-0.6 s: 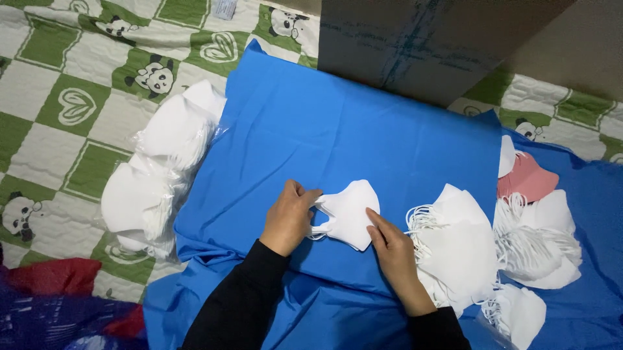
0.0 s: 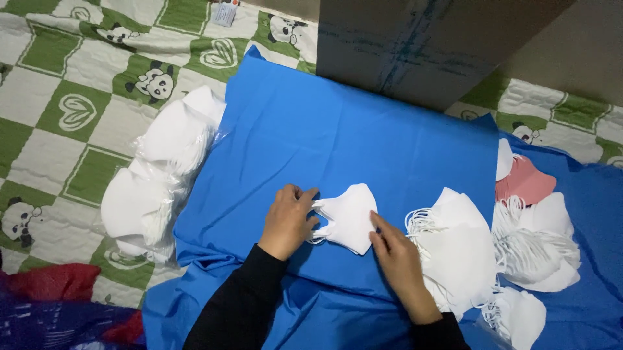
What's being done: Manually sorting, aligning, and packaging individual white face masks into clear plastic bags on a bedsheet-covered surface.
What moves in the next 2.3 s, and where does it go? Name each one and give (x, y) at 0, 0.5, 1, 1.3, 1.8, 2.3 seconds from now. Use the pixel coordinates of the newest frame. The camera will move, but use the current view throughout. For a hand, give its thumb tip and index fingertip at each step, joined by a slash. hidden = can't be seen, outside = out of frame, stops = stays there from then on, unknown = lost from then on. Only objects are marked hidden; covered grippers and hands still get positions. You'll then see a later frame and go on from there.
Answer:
white face mask: (454, 258) (454, 258) (449, 258) (447, 256) (426, 262) (383, 231)
left hand: (311, 220)/(315, 191) (332, 206)/(331, 187) (332, 210)/(333, 191) (331, 208)/(332, 190) (368, 248)/(374, 207) (337, 215)/(344, 206)
right hand: (372, 237)/(374, 214) (454, 267)/(483, 249) (450, 268)/(481, 241) (463, 262)/(474, 238) (446, 267)/(459, 237) (411, 239)/(424, 207)

